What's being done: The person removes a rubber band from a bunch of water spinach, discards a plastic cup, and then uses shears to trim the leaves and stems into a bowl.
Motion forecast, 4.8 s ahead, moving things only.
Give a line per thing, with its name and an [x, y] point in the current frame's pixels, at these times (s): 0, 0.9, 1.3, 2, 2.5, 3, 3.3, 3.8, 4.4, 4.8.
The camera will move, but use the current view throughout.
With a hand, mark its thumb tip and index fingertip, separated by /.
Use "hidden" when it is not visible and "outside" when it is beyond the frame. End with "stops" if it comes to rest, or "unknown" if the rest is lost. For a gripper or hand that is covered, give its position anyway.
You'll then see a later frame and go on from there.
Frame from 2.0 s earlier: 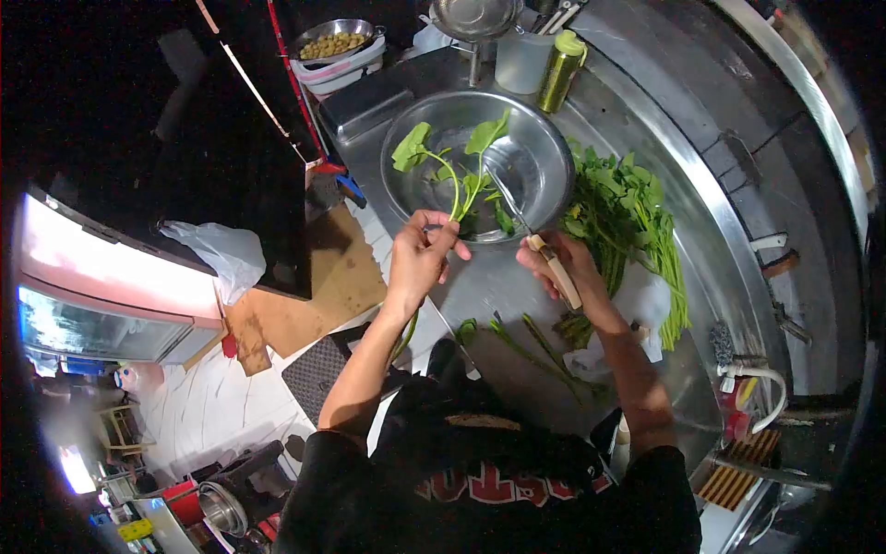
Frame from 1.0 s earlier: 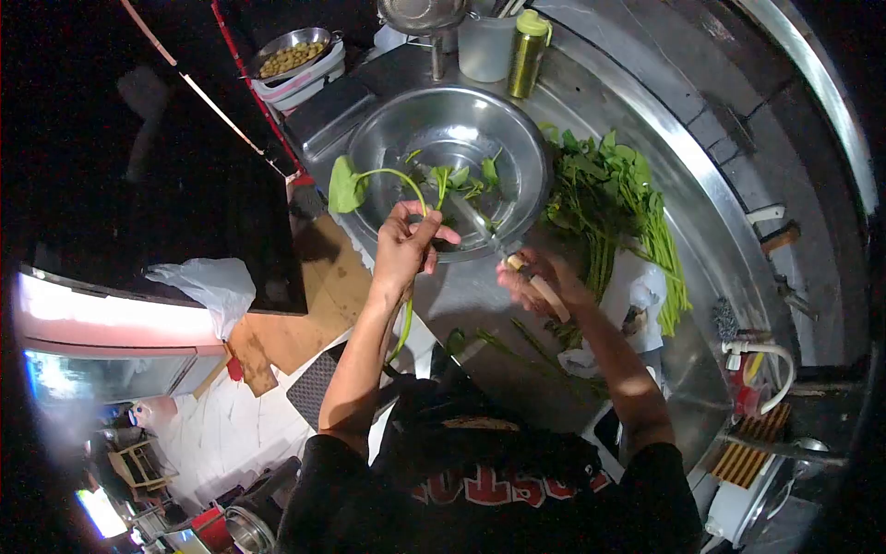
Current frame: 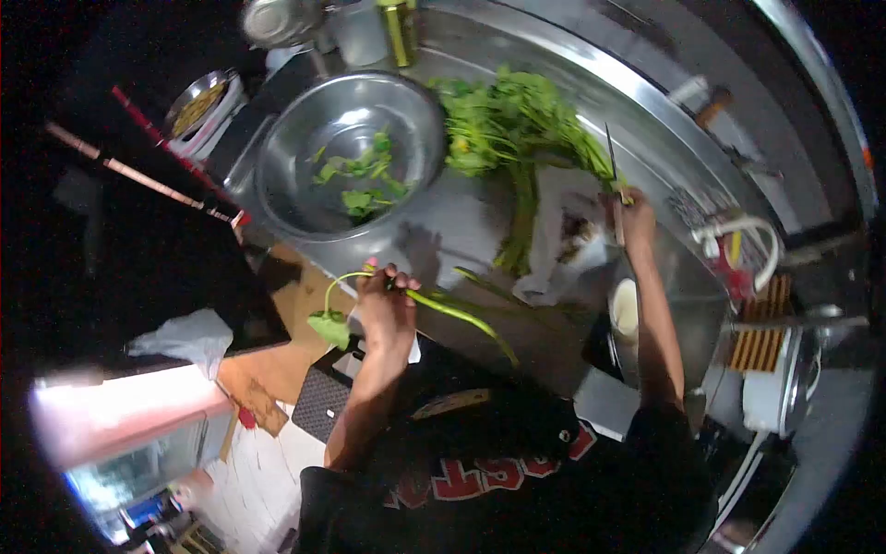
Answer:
kitchen shears with beige handles: [617, 191] [640, 126] [640, 113] [425, 229] [405, 215] [405, 209] [419, 190] [407, 180] [403, 198] [409, 191]
water spinach stalk: [413, 294] [485, 269] stops
water spinach stalk: hidden [621, 117] [580, 66] [337, 205] [338, 195] [349, 188] [344, 193] stops
left hand: [377, 265]/[376, 257] [436, 281]/[435, 265] [509, 147]/[502, 127] [332, 192]/[336, 182] [338, 186]/[337, 182] [350, 179]/[343, 181] [342, 185]/[331, 187] [348, 189]/[329, 191] [339, 190]/[321, 196] [342, 192]/[323, 195]
right hand: [612, 192]/[621, 193] [637, 124]/[648, 116] [615, 112]/[631, 99] [408, 244]/[418, 237] [388, 224]/[404, 232] [389, 220]/[408, 228] [399, 203]/[421, 211] [392, 194]/[419, 199] [390, 211]/[424, 217] [391, 211]/[415, 215]

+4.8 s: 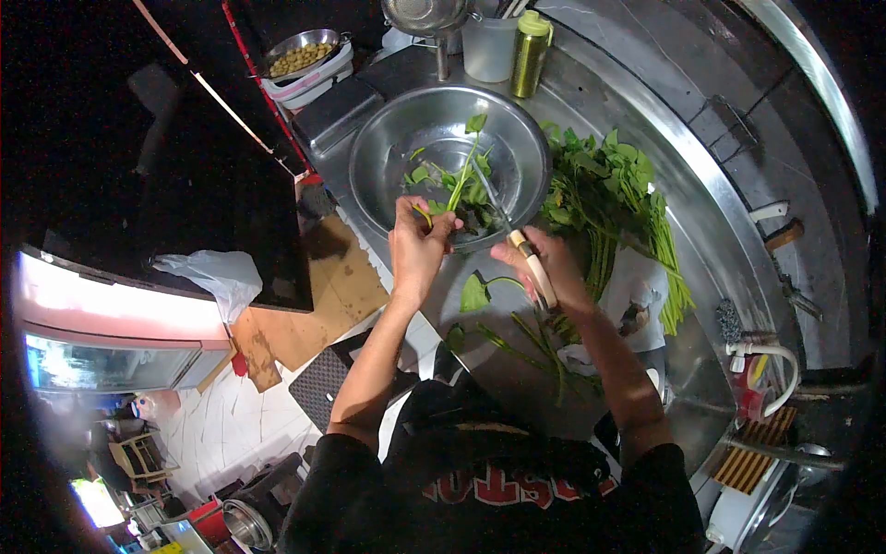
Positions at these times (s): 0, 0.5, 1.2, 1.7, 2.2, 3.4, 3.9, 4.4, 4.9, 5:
kitchen shears with beige handles: [516, 237] [522, 218] [503, 258] [504, 255] [640, 292] [739, 222] [670, 302] [542, 274] [502, 245] [501, 241]
water spinach stalk: [450, 211] [452, 215] [441, 211] [446, 213] [480, 303] [544, 338] hidden hidden hidden hidden
water spinach stalk: hidden hidden hidden hidden hidden [723, 207] [634, 217] [463, 225] [448, 200] [449, 198]
left hand: [447, 210]/[428, 206] [451, 215]/[429, 210] [445, 203]/[440, 199] [449, 206]/[445, 198] [488, 279]/[492, 263] [481, 319]/[478, 296] [627, 208]/[626, 192] [470, 206]/[468, 200] [460, 196]/[455, 188] [462, 194]/[455, 186]
right hand: [494, 250]/[513, 261] [501, 228]/[522, 241] [485, 258]/[492, 274] [482, 257]/[495, 270] [630, 283]/[629, 283] [734, 221]/[749, 216] [639, 301]/[659, 288] [526, 285]/[533, 264] [486, 251]/[490, 254] [489, 248]/[490, 252]

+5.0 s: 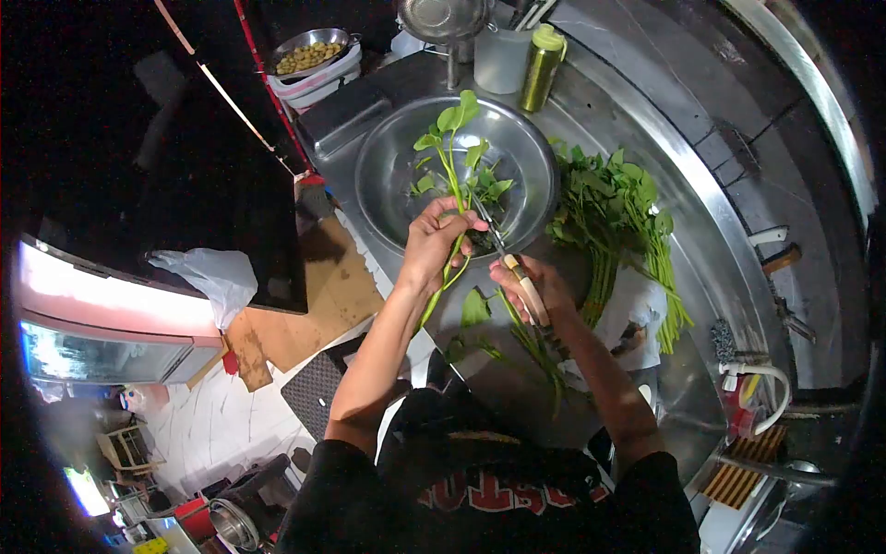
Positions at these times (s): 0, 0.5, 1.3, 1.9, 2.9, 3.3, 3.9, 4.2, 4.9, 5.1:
kitchen shears with beige handles: [509, 260] [514, 243] [504, 253] [509, 248] [689, 306] [677, 271] [752, 227] [648, 236] [528, 268] [529, 263]
water spinach stalk: [461, 215] [467, 221] [448, 222] [460, 225] [508, 340] [529, 366] hidden hidden hidden hidden
water spinach stalk: hidden hidden hidden hidden hidden hidden [722, 246] [611, 255] [474, 248] [478, 249]
left hand: [473, 212]/[466, 202] [476, 223]/[472, 214] [456, 218]/[447, 211] [466, 225]/[459, 217] [493, 307]/[491, 297] [494, 327]/[485, 301] [591, 287]/[601, 268] [613, 251]/[614, 232] [476, 223]/[481, 215] [483, 225]/[489, 218]
right hand: [498, 267]/[497, 270] [497, 252]/[505, 252] [483, 272]/[512, 247] [492, 261]/[514, 251] [688, 310]/[700, 301] [673, 276]/[685, 266] [728, 227]/[744, 220] [630, 245]/[642, 221] [512, 277]/[514, 277] [510, 271]/[515, 269]

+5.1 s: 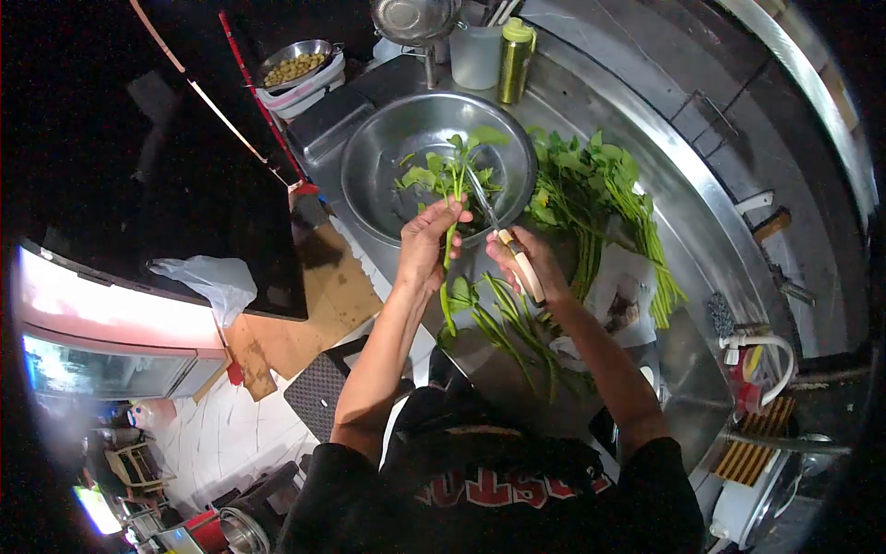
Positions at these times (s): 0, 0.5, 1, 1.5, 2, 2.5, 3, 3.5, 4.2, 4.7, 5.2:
kitchen shears with beige handles: [504, 237] [518, 234] [514, 233] [534, 236] [553, 244] [590, 249] [669, 236] [624, 232] [575, 276] [496, 242] [500, 236]
water spinach stalk: [451, 224] [451, 228] [451, 234] [447, 235] [463, 251] [480, 264] [519, 335] [523, 355] hidden hidden hidden
water spinach stalk: hidden hidden hidden hidden hidden hidden hidden hidden [496, 207] [436, 220] [433, 214]
left hand: [456, 203]/[462, 198] [457, 200]/[464, 194] [461, 213]/[467, 208] [460, 219]/[459, 211] [471, 227]/[478, 226] [479, 242]/[494, 244] [510, 343]/[518, 345] [519, 313]/[524, 300] [504, 190]/[505, 179] [437, 197]/[441, 185] [438, 191]/[431, 181]
right hand: [485, 245]/[493, 244] [496, 243]/[502, 239] [500, 241]/[501, 247] [513, 245]/[531, 253] [528, 258]/[541, 238] [569, 256]/[583, 239] [667, 238]/[678, 230] [619, 235]/[623, 221] [563, 283]/[569, 271] [487, 237]/[482, 257] [482, 243]/[495, 255]

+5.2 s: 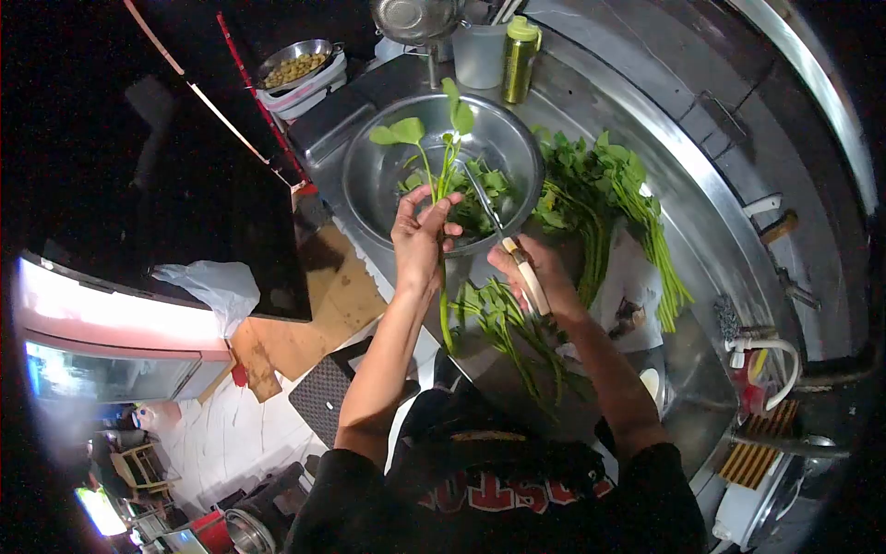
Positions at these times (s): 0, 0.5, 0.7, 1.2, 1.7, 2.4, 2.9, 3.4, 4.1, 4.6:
kitchen shears with beige handles: [508, 245] [501, 239] [516, 231] [520, 228] [509, 245] [507, 251] [521, 241] [664, 230] [677, 233] [693, 213]
water spinach stalk: [439, 222] [448, 212] [442, 212] [443, 217] [438, 233] [428, 241] [424, 234] [491, 319] [529, 363] hidden
left hand: [444, 198]/[436, 188] [458, 199]/[450, 189] [452, 200]/[446, 190] [456, 206]/[453, 198] [443, 202]/[431, 193] [450, 223]/[451, 202] [442, 206]/[432, 196] [455, 255]/[449, 247] [474, 302]/[450, 272] [576, 222]/[583, 219]
right hand: [489, 254]/[502, 264] [487, 254]/[506, 247] [496, 244]/[508, 248] [506, 231]/[512, 245] [499, 248]/[501, 262] [493, 261]/[507, 268] [501, 250]/[518, 263] [650, 225]/[666, 222] [668, 236]/[684, 228] [667, 209]/[685, 191]

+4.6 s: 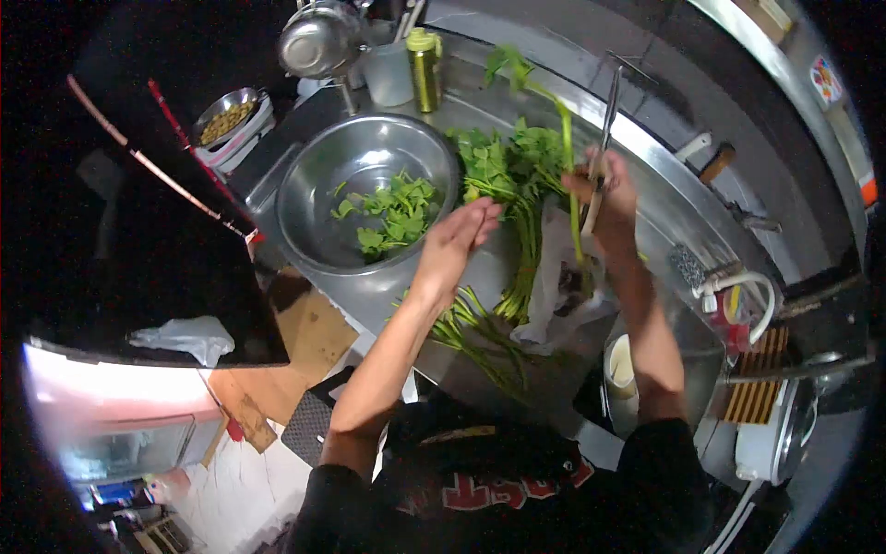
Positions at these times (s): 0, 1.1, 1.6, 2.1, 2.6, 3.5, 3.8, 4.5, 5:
kitchen shears with beige handles: [599, 166] [421, 263] [418, 249] [417, 256] [428, 237] [420, 235] [424, 232] [426, 231] [417, 242]
water spinach stalk: [569, 159] [359, 275] [361, 270] [357, 255] [356, 254] [354, 249] [354, 249] [348, 249] [350, 242]
left hand: [477, 206]/[489, 202] [353, 246]/[365, 222] [352, 240]/[365, 221] [364, 239]/[366, 223] [360, 246]/[363, 232] [359, 252]/[356, 231] [359, 256]/[354, 232] [356, 253]/[351, 232] [354, 246]/[353, 229]
right hand: [568, 170]/[587, 149] [408, 262]/[407, 276] [398, 257]/[419, 269] [402, 270]/[420, 268] [412, 252]/[431, 262] [403, 244]/[424, 255] [404, 242]/[426, 252] [407, 248]/[426, 250] [397, 250]/[421, 259]

